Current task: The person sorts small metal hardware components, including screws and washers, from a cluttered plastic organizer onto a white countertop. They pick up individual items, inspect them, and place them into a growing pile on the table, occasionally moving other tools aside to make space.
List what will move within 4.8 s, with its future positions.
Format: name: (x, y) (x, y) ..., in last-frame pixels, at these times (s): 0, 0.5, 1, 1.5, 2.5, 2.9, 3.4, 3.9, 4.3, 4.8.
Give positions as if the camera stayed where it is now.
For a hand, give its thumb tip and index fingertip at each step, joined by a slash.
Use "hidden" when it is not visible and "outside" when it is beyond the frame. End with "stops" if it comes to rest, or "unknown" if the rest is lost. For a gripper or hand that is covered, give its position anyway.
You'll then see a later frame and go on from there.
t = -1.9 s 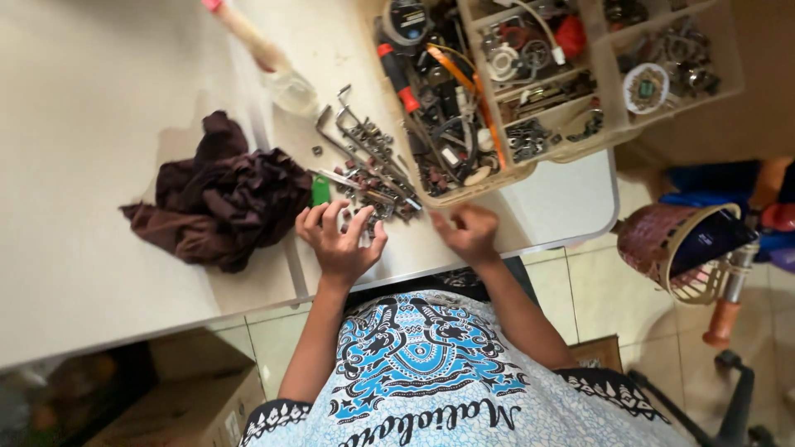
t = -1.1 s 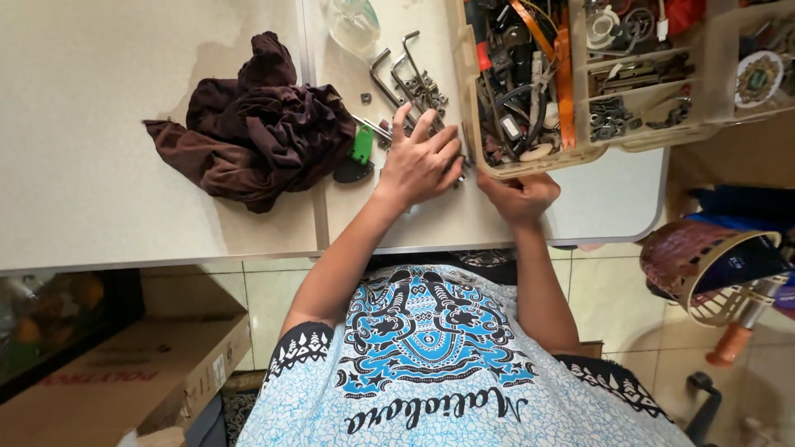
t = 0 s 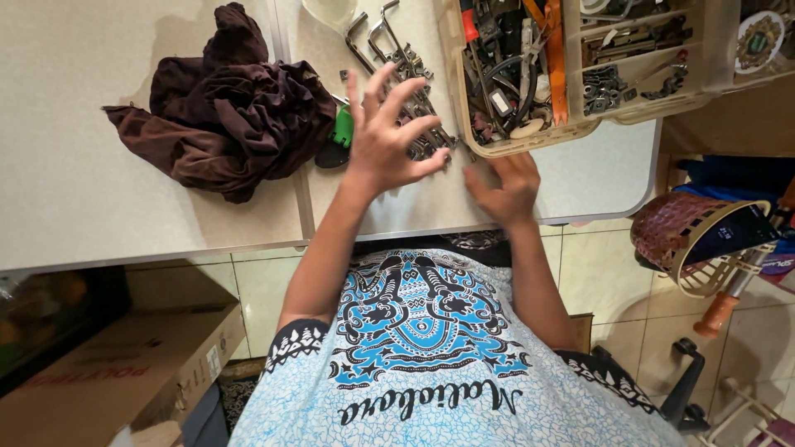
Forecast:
long thin metal screw: (472, 159) (490, 159) (620, 89) hidden hidden hidden hidden hidden hidden hidden
left hand: (443, 149)/(434, 126) (403, 162)/(402, 144) (402, 156)/(402, 137) (397, 157)/(393, 134) (403, 175)/(397, 152) (404, 174)/(401, 148) (403, 173)/(402, 152) stops
right hand: (470, 169)/(479, 145) (503, 168)/(506, 162) (639, 97)/(655, 88) (605, 86)/(626, 65) (435, 171)/(443, 158) (432, 171)/(453, 147) (432, 172)/(450, 151) (434, 173)/(449, 162) (431, 174)/(448, 170) (444, 167)/(447, 158)

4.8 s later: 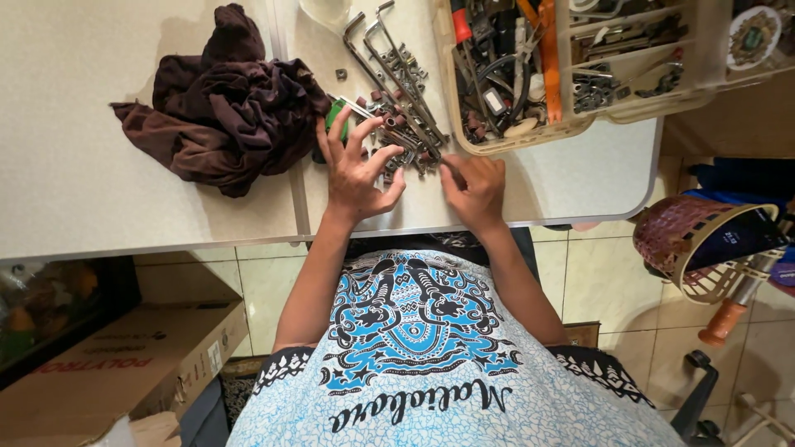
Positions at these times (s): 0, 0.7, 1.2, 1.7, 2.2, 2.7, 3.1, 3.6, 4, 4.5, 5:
small silver screw: (442, 161) (442, 161) (495, 161) (604, 105) (609, 89) hidden hidden hidden hidden hidden hidden
left hand: (399, 171)/(398, 156) (397, 167)/(396, 155) (404, 160)/(406, 145) (469, 130)/(473, 103) (461, 130)/(460, 89) (444, 140)/(423, 100) (344, 168)/(340, 149) (358, 127)/(355, 124) (369, 127)/(359, 122) (358, 129)/(351, 123) (360, 131)/(353, 124)
right hand: (444, 169)/(446, 160) (444, 166)/(447, 163) (504, 168)/(507, 165) (608, 112)/(649, 104) (604, 99)/(632, 87) (586, 121)/(635, 87) (518, 162)/(553, 147) (445, 160)/(457, 158) (435, 165)/(446, 153) (433, 166)/(441, 151) (430, 168)/(432, 151)

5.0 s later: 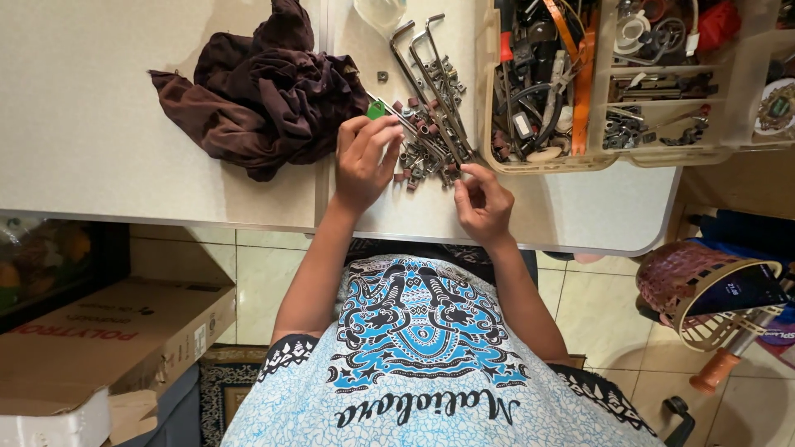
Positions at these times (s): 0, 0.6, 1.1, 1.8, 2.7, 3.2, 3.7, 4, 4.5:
small metal bolt: (458, 174) (453, 172) (454, 175) (458, 179) (624, 144) (621, 145) hidden hidden hidden
left hand: (401, 137)/(397, 128) (453, 177)/(448, 163) (455, 178)/(448, 170) (462, 188)/(453, 171) (446, 180)/(449, 165) (445, 178)/(450, 164) (445, 179)/(452, 167) stops
right hand: (458, 181)/(464, 166) (461, 180)/(459, 173) (461, 179)/(457, 174) (467, 181)/(469, 178) (623, 154)/(632, 149) (605, 150)/(621, 143) (594, 151)/(616, 129) (596, 148)/(626, 126) (592, 147)/(619, 123)

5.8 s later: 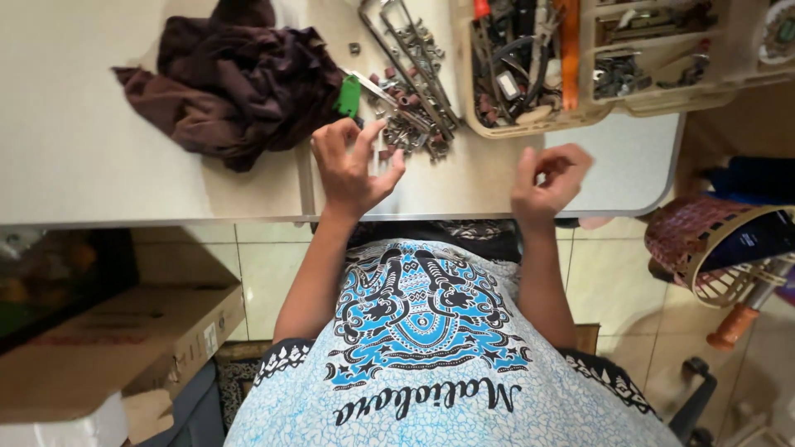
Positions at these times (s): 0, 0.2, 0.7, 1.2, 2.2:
small silver screw: hidden hidden (437, 152) (444, 149) (467, 157)
left hand: (396, 152)/(381, 125) (412, 172)/(390, 130) (404, 171)/(393, 136) (423, 152)/(438, 139) (460, 149)/(458, 128)
right hand: (528, 144)/(556, 143) (457, 165)/(470, 161) (436, 161)/(446, 157) (447, 162)/(449, 148) (471, 156)/(474, 147)

